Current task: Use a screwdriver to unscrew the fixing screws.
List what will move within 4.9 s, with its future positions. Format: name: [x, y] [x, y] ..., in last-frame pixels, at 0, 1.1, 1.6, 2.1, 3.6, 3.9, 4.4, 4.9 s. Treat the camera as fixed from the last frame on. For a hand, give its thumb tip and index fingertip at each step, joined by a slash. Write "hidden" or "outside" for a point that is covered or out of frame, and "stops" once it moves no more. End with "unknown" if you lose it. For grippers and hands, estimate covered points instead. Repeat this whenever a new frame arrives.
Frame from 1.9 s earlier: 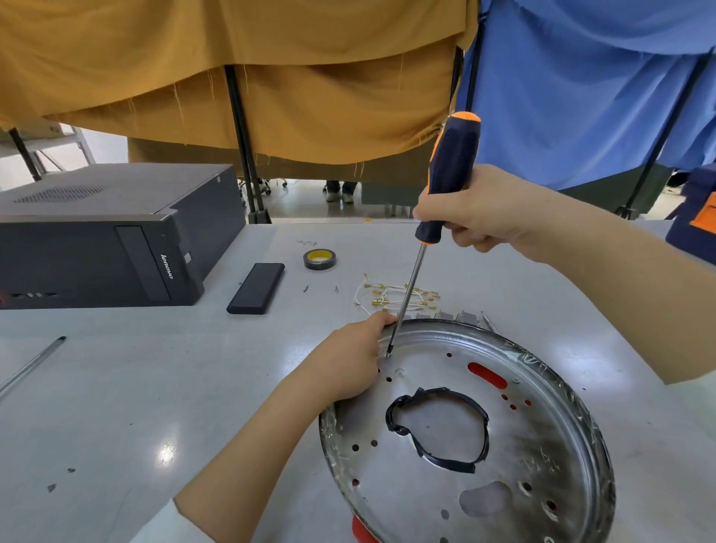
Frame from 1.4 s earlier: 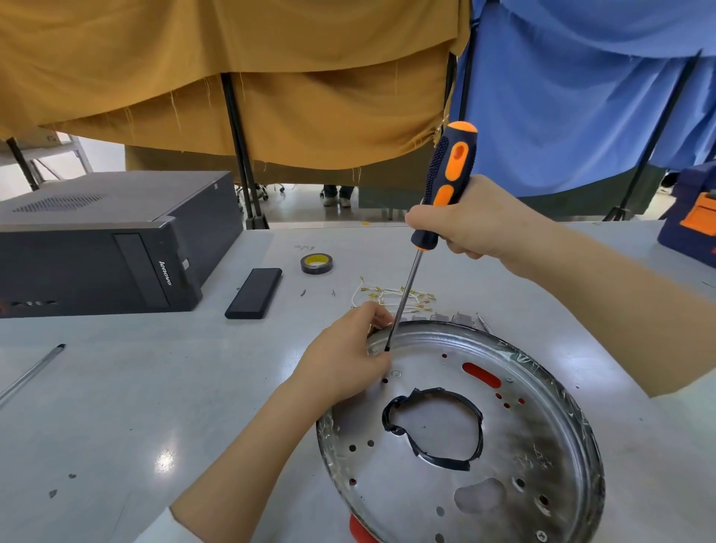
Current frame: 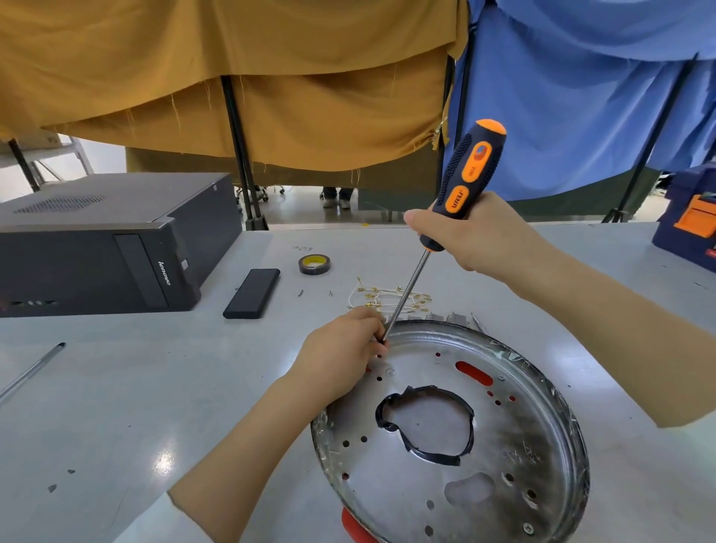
navy and orange screwdriver: [439, 230] [486, 235] [401, 293] [412, 292] [415, 311] [454, 292] [458, 322] [450, 315]
round metal cooker base with red shell: [447, 433] [458, 441] [458, 441] [458, 441] [451, 428] [452, 439] [433, 451] [418, 443]
small metal screw: [381, 341] hidden hidden hidden hidden [325, 294] stops
left hand: [378, 336]/[380, 342] [333, 329]/[335, 331] [370, 320]/[360, 309] [375, 323]/[383, 326] [381, 302]/[390, 297] [370, 340]/[406, 317] [329, 370]/[350, 324] [341, 345]/[357, 328]
right hand: [408, 211]/[433, 241] [438, 252]/[454, 246] [381, 321]/[367, 289] [392, 322]/[381, 296] [401, 347]/[401, 316] [444, 322]/[436, 301] [455, 350]/[444, 329] [450, 349]/[436, 325]

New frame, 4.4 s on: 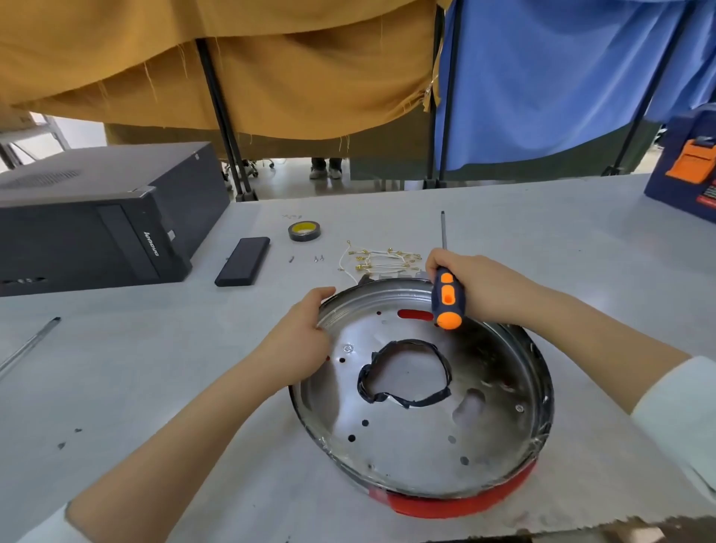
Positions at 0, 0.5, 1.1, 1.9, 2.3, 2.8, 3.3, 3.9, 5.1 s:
navy and orange screwdriver: [445, 274] [437, 268] [429, 267] [420, 207] [420, 141] [417, 180] [410, 186] [413, 191] [375, 173]
round metal cooker base with red shell: [420, 392] [406, 385] [414, 372] [401, 383] [402, 380] [403, 384] stops
left hand: [319, 327]/[339, 282] [331, 303]/[347, 287] [340, 296]/[345, 278] [338, 294]/[353, 285] [342, 292]/[355, 282] [342, 292]/[355, 285] [341, 293]/[353, 286] [341, 292]/[354, 283] [383, 281]/[377, 290]
right hand: [443, 302]/[431, 282] [438, 301]/[424, 278] [438, 290]/[421, 276] [386, 222]/[396, 205] [384, 125]/[432, 154] [390, 164]/[417, 193] [383, 172]/[411, 198] [386, 176]/[412, 202] [361, 156]/[373, 167]

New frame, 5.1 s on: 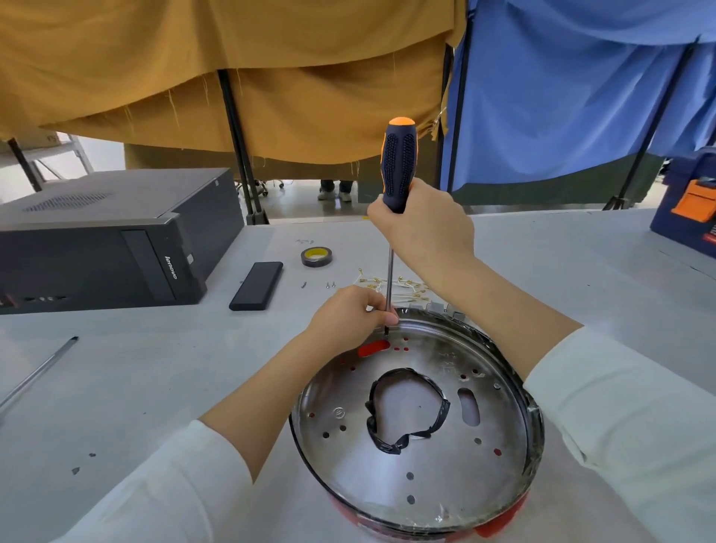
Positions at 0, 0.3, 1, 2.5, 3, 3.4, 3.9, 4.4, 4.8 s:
left hand: [396, 312]/[390, 321] [396, 315]/[397, 321] [385, 328]/[394, 331] [381, 330]/[397, 324] [377, 330]/[395, 309] stops
right hand: [381, 197]/[392, 207] [369, 204]/[380, 212] [369, 202]/[382, 206] [369, 178]/[386, 197] [357, 207]/[393, 217] [349, 196]/[389, 206] [347, 215]/[386, 221] [376, 189]/[385, 203] [369, 206]/[387, 203]

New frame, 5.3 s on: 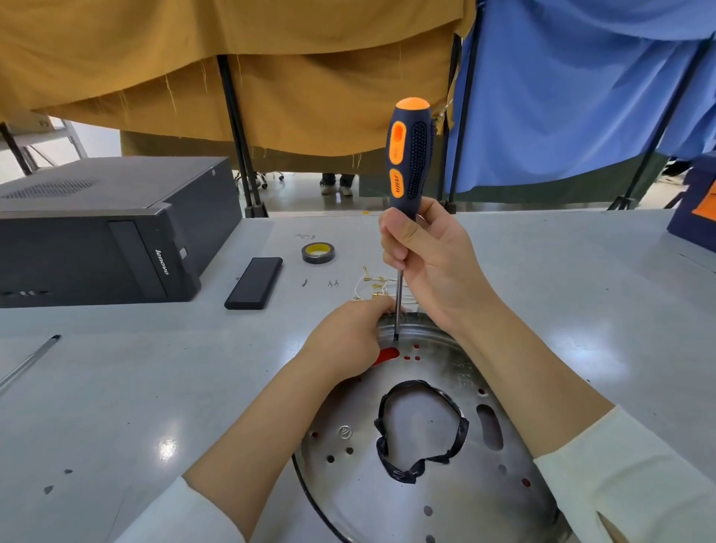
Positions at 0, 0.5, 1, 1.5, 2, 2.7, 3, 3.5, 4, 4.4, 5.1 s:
navy and orange screwdriver: [404, 216] [403, 215] [401, 215] [412, 211] [408, 210] [414, 209] [409, 210] [410, 208] [415, 210] stops
left hand: [382, 336]/[399, 308] [387, 337]/[401, 309] [384, 335]/[400, 309] [387, 335]/[400, 311] [386, 335]/[402, 305] [385, 336]/[400, 308] [386, 336]/[399, 308] [384, 336]/[396, 307] [381, 336]/[399, 335] [382, 338]/[402, 334] [398, 333]/[391, 333]
right hand: [386, 216]/[392, 209] [387, 220]/[392, 212] [384, 221]/[391, 216] [399, 213]/[402, 211] [401, 212]/[399, 214] [409, 202]/[399, 209] [424, 198]/[381, 211] [405, 204]/[399, 210] [400, 208]/[406, 209] [403, 206]/[397, 212] [427, 206]/[390, 201]

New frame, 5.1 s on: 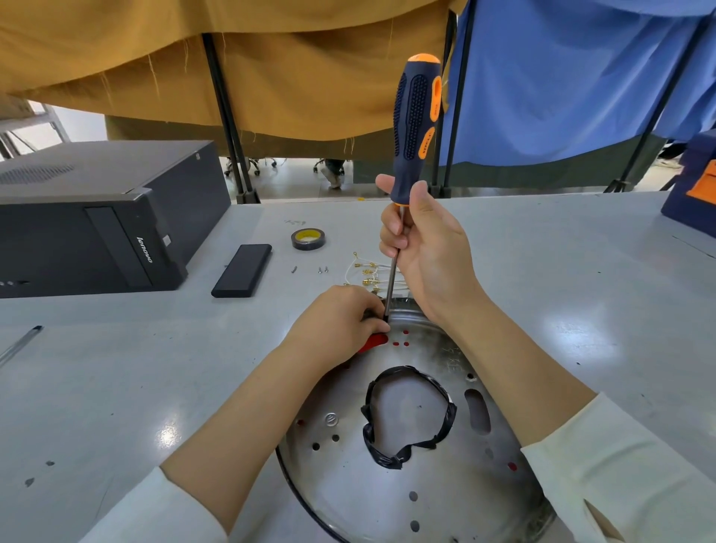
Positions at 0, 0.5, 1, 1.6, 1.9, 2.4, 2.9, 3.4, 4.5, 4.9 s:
navy and orange screwdriver: [404, 188] [409, 189] [454, 165] [498, 197] [429, 269] [397, 294] [396, 292] [394, 293] [420, 271] [472, 305]
round metal cooker base with red shell: [417, 425] [417, 425] [417, 425] [417, 425] [417, 425] [418, 426] [414, 415] [410, 411] [414, 424] [407, 422]
small metal screw: [385, 321] [383, 321] [384, 306] [344, 291] [355, 304] [324, 281] [319, 274] stops
left hand: [387, 319]/[381, 319] [384, 315]/[376, 318] [381, 301]/[375, 308] [328, 276]/[332, 284] [351, 301]/[348, 306] [323, 285]/[321, 284] [304, 269]/[311, 274] [306, 268]/[312, 269] [380, 318]/[388, 308] [327, 326]/[348, 308]
right hand: [414, 187]/[375, 182] [407, 179]/[385, 177] [425, 158]/[446, 174] [462, 179]/[439, 196] [407, 297]/[408, 273] [399, 322]/[384, 304] [399, 320]/[384, 300] [399, 319]/[381, 297] [410, 302]/[403, 276] [468, 329]/[456, 305]

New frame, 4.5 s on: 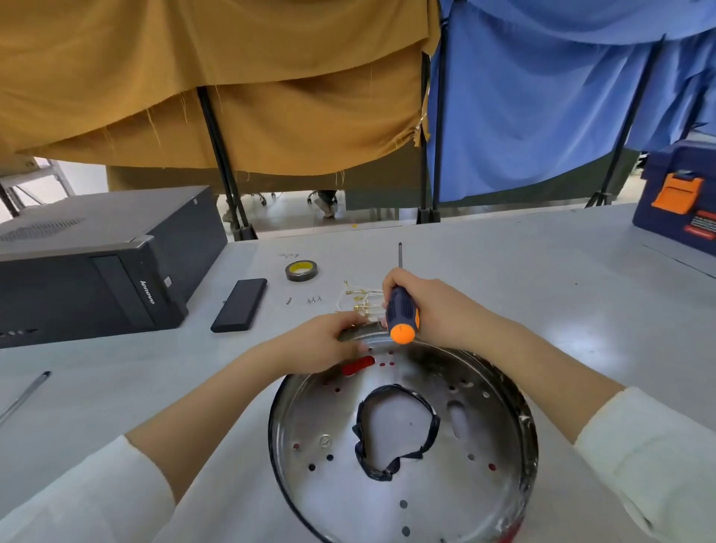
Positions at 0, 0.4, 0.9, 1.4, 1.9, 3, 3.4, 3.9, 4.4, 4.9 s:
navy and orange screwdriver: [401, 294] [451, 323] [420, 327] [443, 325] [425, 323] [405, 244] [421, 212] [401, 237] [399, 245] [397, 245]
round metal cooker base with red shell: [403, 439] [397, 437] [405, 452] [416, 463] [417, 458] [401, 463] stops
left hand: [368, 341]/[375, 331] [319, 352]/[339, 334] [375, 350]/[373, 315] [327, 356]/[336, 346] [359, 348]/[365, 340] [359, 347]/[357, 352] [359, 346]/[356, 349] stops
right hand: [394, 324]/[385, 300] [450, 345]/[437, 324] [428, 347]/[406, 332] [431, 348]/[426, 324] [429, 345]/[415, 330] [376, 254]/[432, 263] [387, 202]/[426, 229] [368, 227]/[406, 251] [364, 236]/[399, 256] [366, 234]/[398, 258]

